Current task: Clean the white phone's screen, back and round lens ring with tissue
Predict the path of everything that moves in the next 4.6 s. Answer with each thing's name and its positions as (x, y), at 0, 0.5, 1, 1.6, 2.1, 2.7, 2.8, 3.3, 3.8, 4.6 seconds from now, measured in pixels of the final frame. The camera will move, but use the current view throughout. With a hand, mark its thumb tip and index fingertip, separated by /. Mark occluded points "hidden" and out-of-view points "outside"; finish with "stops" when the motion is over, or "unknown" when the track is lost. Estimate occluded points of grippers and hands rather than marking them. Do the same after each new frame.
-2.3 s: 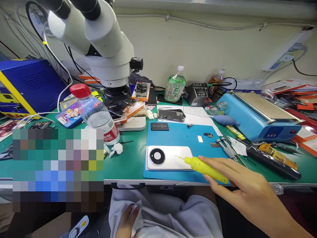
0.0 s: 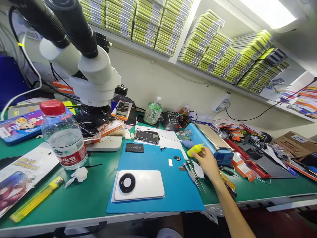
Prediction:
white tissue: hidden hidden hidden (150, 181) (148, 178) (144, 194) (156, 182) (154, 177) (156, 180) (145, 192)
right hand: (194, 147)/(196, 145) (180, 208)/(172, 189) unknown

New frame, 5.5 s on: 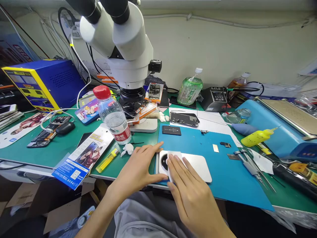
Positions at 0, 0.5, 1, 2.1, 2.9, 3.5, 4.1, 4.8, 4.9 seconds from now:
white tissue: (176, 165) (169, 169) (162, 154) (156, 158) (158, 158) (168, 177) (178, 173) (188, 175) (184, 168)
right hand: (168, 185)/(164, 163) (169, 187)/(161, 166) (156, 174)/(154, 157) (159, 175)/(153, 158) (168, 183)/(156, 165) (173, 182)/(159, 169) (185, 172)/(173, 159) (191, 180)/(179, 163) (186, 180)/(178, 162)

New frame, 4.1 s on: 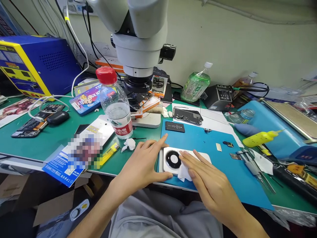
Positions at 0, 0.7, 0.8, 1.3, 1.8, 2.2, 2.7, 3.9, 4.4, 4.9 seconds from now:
white phone with round lens ring: (187, 163) (187, 163) (187, 163) (187, 163) (187, 163) (187, 163) (187, 163) (194, 165) (207, 146) (207, 150)
white tissue: (185, 172) (195, 174) (191, 167) (214, 179) (201, 164) (201, 163) hidden (271, 208) (258, 183) (275, 150)
left hand: (169, 174)/(168, 134) (168, 173)/(168, 134) (166, 171)/(168, 134) (166, 170)/(168, 135) (166, 169)/(167, 134) (166, 169)/(167, 135) (173, 175)/(172, 139) (195, 176)/(196, 153) (218, 149)/(194, 128) (211, 145)/(198, 140)
right hand: (192, 172)/(180, 157) (197, 179)/(186, 161) (192, 179)/(185, 160) (207, 188)/(206, 167) (197, 185)/(197, 164) (197, 180)/(199, 161) unknown

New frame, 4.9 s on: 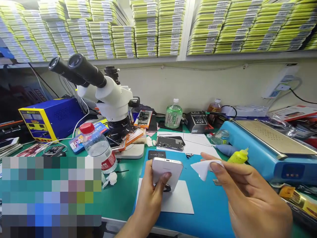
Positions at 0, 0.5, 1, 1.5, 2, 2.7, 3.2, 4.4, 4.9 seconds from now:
white phone with round lens ring: (166, 175) (165, 174) (164, 173) (164, 174) (160, 171) (159, 175) (160, 186) stops
white tissue: (205, 168) (176, 167) (174, 164) (185, 179) (182, 178) (177, 177) (175, 180) (179, 180) (183, 178)
left hand: (167, 169)/(163, 165) (167, 177)/(166, 174) (166, 175)/(164, 174) (165, 174)/(163, 173) (157, 165)/(154, 159) (157, 171)/(153, 166) (153, 182)/(143, 176) (145, 182)/(141, 184) (146, 184)/(141, 187)
right hand: (214, 163)/(216, 162) (184, 176)/(175, 164) (180, 178)/(163, 165) (197, 175)/(187, 167) (186, 177)/(181, 171) (180, 180)/(175, 174) (177, 180)/(172, 176) (183, 197)/(172, 184) (187, 193)/(177, 182)

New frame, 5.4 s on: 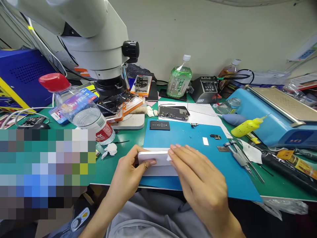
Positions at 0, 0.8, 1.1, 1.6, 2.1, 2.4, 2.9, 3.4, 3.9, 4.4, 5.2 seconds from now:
white phone with round lens ring: (166, 159) (169, 158) (170, 156) (168, 158) (167, 160) (167, 162) (165, 162) (166, 164) (165, 164) (161, 164) (173, 180)
white tissue: (170, 155) (163, 158) (139, 159) (136, 161) (192, 157) (197, 158) (194, 156) (197, 157) (193, 157) (187, 157) (232, 176)
left hand: (154, 158)/(147, 161) (153, 159)/(149, 161) (150, 158)/(146, 162) (149, 159)/(147, 163) (152, 160)/(149, 160) (150, 161)/(149, 162) (151, 161)/(150, 163) (152, 162)/(151, 163) (151, 161)/(151, 164) (150, 161)/(149, 163) (146, 180)/(155, 180)
right hand: (183, 162)/(175, 154) (179, 165)/(170, 156) (160, 165)/(149, 156) (158, 168)/(146, 156) (194, 165)/(184, 156) (207, 163)/(197, 156) (202, 161)/(196, 158) (200, 159)/(193, 158) (202, 161)/(190, 158) (203, 163)/(192, 157) (248, 179)/(243, 175)

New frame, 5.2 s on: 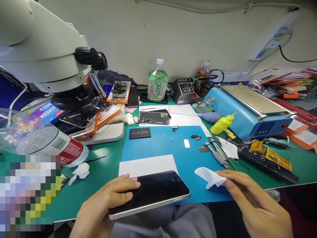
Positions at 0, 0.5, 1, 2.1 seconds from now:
white phone with round lens ring: (151, 194) (146, 169) (147, 172) hidden
white tissue: (210, 177) (209, 183) (156, 165) hidden
left hand: (122, 200)/(130, 200) (130, 172)/(126, 173) (128, 174)/(129, 173) unknown
right hand: (224, 179)/(220, 175) (218, 169)/(214, 169) (167, 169)/(164, 171) (222, 127)/(227, 123)

